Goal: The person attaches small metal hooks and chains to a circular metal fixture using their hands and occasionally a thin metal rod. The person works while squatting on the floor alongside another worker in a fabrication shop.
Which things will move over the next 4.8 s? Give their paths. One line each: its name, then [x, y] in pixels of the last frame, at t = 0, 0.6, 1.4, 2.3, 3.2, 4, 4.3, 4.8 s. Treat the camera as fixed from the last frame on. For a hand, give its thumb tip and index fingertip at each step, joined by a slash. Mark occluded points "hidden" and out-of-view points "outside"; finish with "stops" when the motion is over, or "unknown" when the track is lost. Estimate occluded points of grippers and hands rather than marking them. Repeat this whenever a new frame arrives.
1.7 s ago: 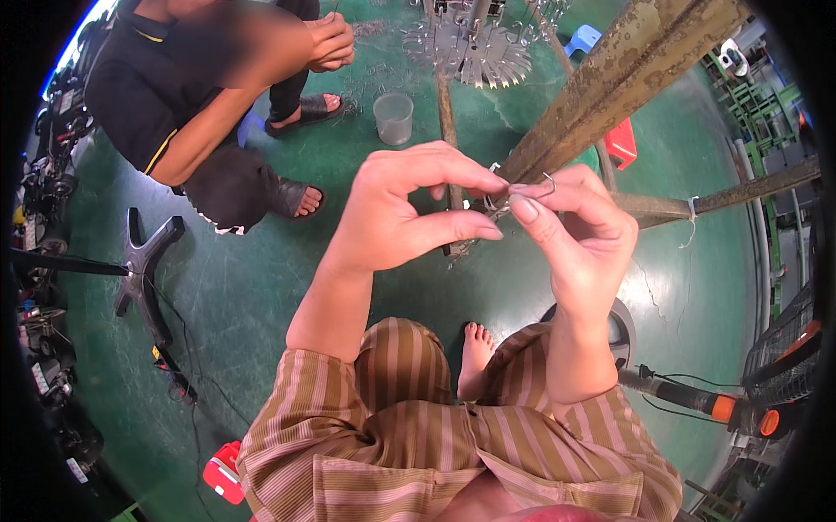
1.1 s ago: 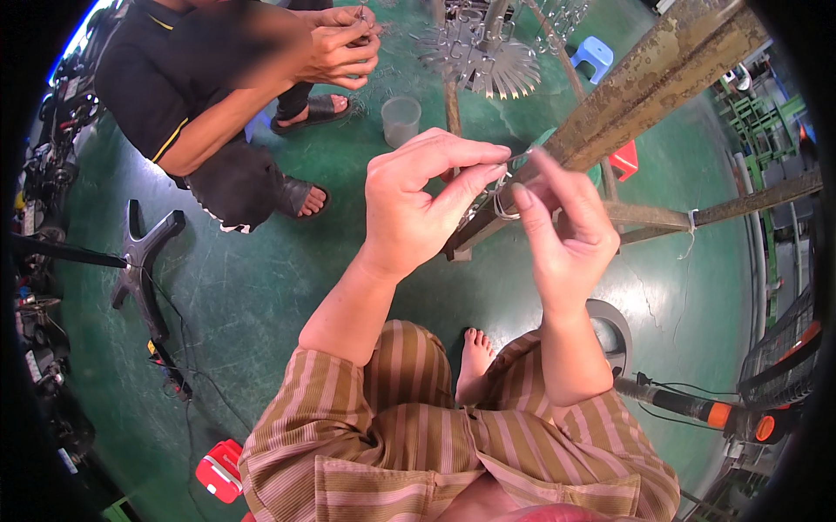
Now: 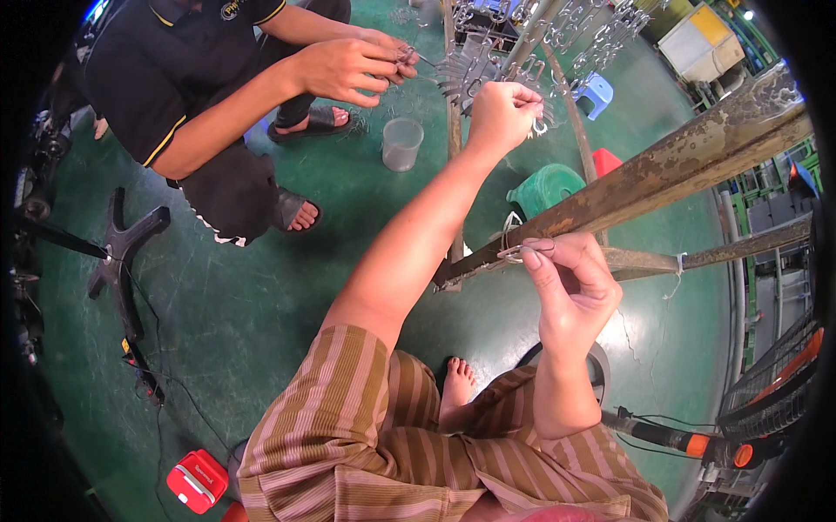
bunch of small metal hooks on wire: [522, 249] [534, 251] [513, 246] [522, 255] [517, 257] [514, 270] [518, 282] [517, 270]
small silver hook: hidden hidden [525, 235] hidden [563, 131] hidden hidden hidden
left hand: [540, 107]/[538, 102] [526, 139]/[526, 123] [517, 221]/[516, 204] [561, 117]/[556, 116] [562, 118]/[557, 113] [449, 209]/[450, 205] [466, 274]/[472, 246] [507, 274]/[508, 252]
right hand: [528, 254]/[532, 247] [536, 253]/[542, 243] [494, 253]/[510, 238] [527, 256]/[536, 247] [522, 263]/[534, 249] [520, 274]/[534, 262] [528, 276]/[537, 265] [532, 266]/[534, 257]

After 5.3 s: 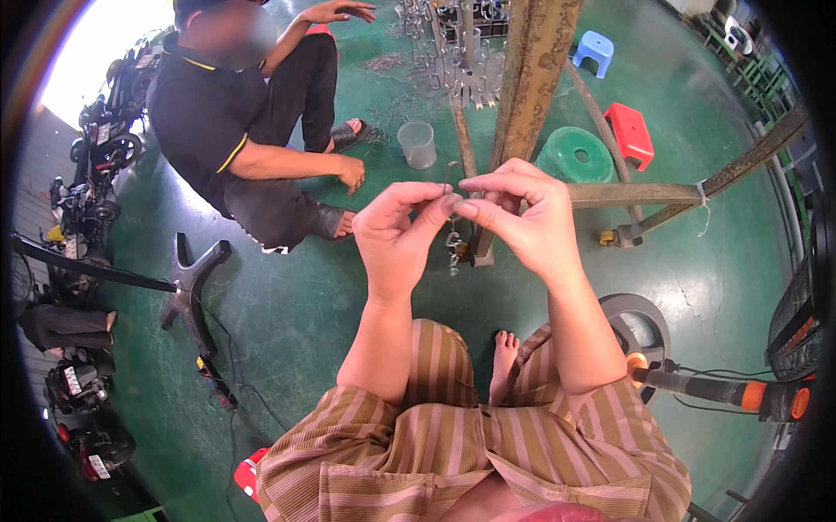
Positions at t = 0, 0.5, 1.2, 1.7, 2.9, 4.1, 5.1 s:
bunch of small metal hooks on wire: [453, 228] [444, 191] [486, 222] [528, 206] [628, 193] [644, 171] [643, 186]
small silver hook: hidden [428, 162] [520, 94] [512, 81] hidden hidden hidden
small silver hook: hidden hidden hidden hidden hidden [554, 72] [525, 62]
left hand: [443, 201]/[439, 191] [430, 174]/[421, 162] [523, 83]/[518, 80] [513, 67]/[507, 66] [635, 166]/[635, 139] [548, 59]/[542, 57] [516, 50]/[511, 49]
right hand: [461, 212]/[468, 186] [447, 209]/[455, 199] [493, 232]/[495, 218] [536, 219]/[540, 204] [647, 160]/[644, 155] [652, 156]/[656, 151] [658, 160]/[660, 156]

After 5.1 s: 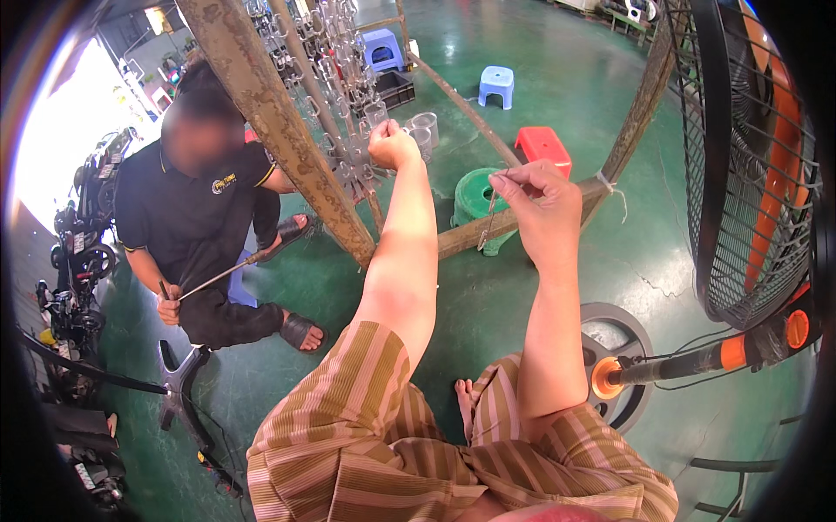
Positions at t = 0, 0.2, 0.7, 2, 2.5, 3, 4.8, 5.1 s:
bunch of small metal hooks on wire: [491, 211] [499, 195] [486, 196] [443, 221] [439, 222] [440, 222] [446, 219] [447, 218]
small silver hook: [404, 130] [410, 127] [425, 119] [344, 187] [340, 198] [345, 187] hidden hidden
left hand: [392, 122]/[388, 122] [402, 115]/[398, 115] [415, 109]/[412, 109] [343, 171]/[343, 169] [332, 189]/[332, 186] [340, 170]/[341, 167] [343, 175]/[341, 173] [343, 175]/[341, 175]
right hand: [499, 181]/[502, 176] [500, 182]/[502, 175] [492, 183]/[496, 176] [451, 201]/[457, 201] [445, 203]/[451, 202] [447, 205]/[455, 203] [455, 204]/[462, 202] [456, 203]/[463, 202]

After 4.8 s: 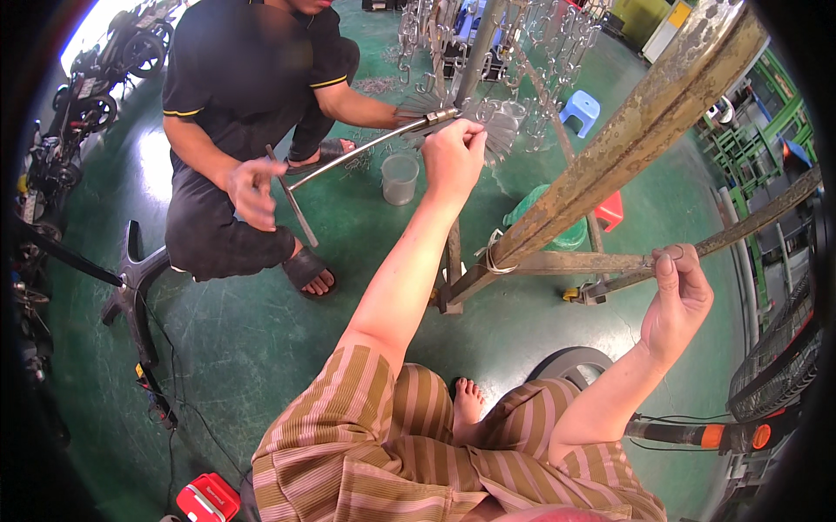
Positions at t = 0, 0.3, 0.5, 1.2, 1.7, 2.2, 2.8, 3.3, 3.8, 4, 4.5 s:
bunch of small metal hooks on wire: [640, 265] [641, 265] [638, 263] [617, 270] [573, 267] [571, 259] [598, 256] [606, 253] [611, 257] [613, 259] [575, 265]
small silver hook: hidden hidden hidden hidden hidden [544, 267] [495, 203] [479, 134] [479, 139] hidden hidden
left hand: [482, 135]/[478, 131] [483, 135]/[480, 133] [484, 140]/[479, 139] [456, 163]/[455, 157] [534, 295]/[542, 277] [537, 280]/[538, 270] [497, 189]/[494, 179] [480, 123]/[473, 119] [480, 127]/[471, 124] [481, 138]/[471, 130] [571, 279]/[568, 256]
right hand: [658, 260]/[662, 261] [659, 259]/[662, 261] [656, 259]/[660, 260] [631, 261]/[635, 257] [585, 255]/[594, 259] [586, 247]/[593, 254] [611, 240]/[615, 254] [617, 244]/[621, 256] [625, 243]/[629, 258] [624, 247]/[628, 259] [582, 261]/[587, 253]

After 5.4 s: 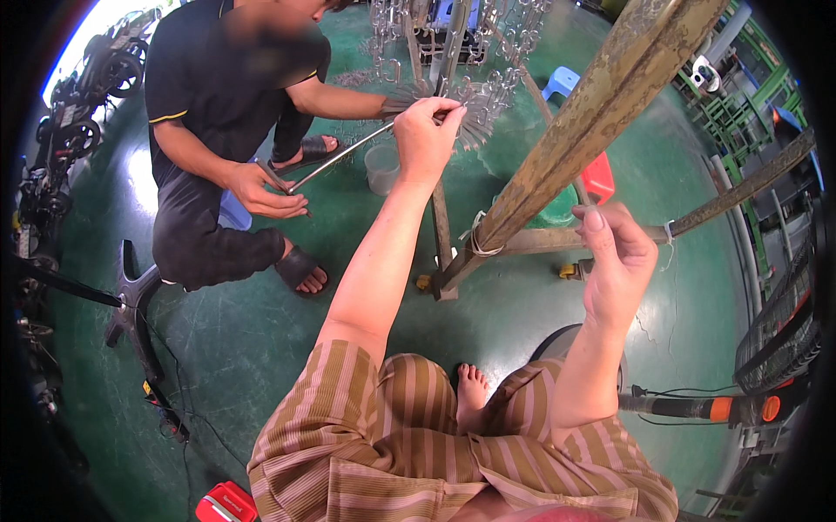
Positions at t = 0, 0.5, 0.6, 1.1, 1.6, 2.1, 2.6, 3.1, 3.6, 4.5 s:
left hand: [461, 110]/[455, 105] [454, 104]/[448, 101] [450, 104]/[443, 102] [431, 117]/[426, 116] [452, 126]/[448, 121] [450, 103]/[448, 101] [428, 128]/[422, 117] [372, 271]/[371, 271] [403, 255]/[401, 256] [384, 252]/[385, 253]
right hand: [586, 216]/[581, 214] [602, 214]/[598, 218] [604, 215]/[599, 219] [602, 217]/[595, 219] [597, 216]/[592, 218] [600, 215]/[594, 220] [597, 214]/[592, 221] [484, 300]/[479, 276] [439, 306]/[436, 285] [420, 291]/[423, 278]

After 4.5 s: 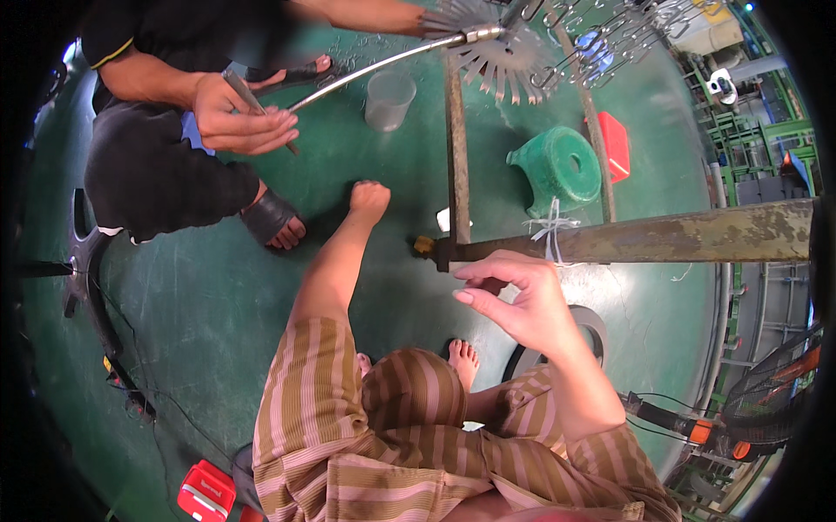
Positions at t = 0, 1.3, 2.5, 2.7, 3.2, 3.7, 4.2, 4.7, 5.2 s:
left hand: [375, 198]/[375, 199] [398, 225]/[395, 222] [522, 108]/[519, 107] [510, 108]/[508, 107] [497, 110]/[497, 104] [511, 106]/[512, 100] [493, 84]/[497, 95] [506, 81]/[506, 98] [504, 81]/[506, 96]
right hand: [461, 297]/[464, 276] [530, 83]/[531, 87] [537, 105]/[540, 111] [528, 100]/[533, 108] [523, 92]/[519, 103] [533, 89]/[536, 90] stops

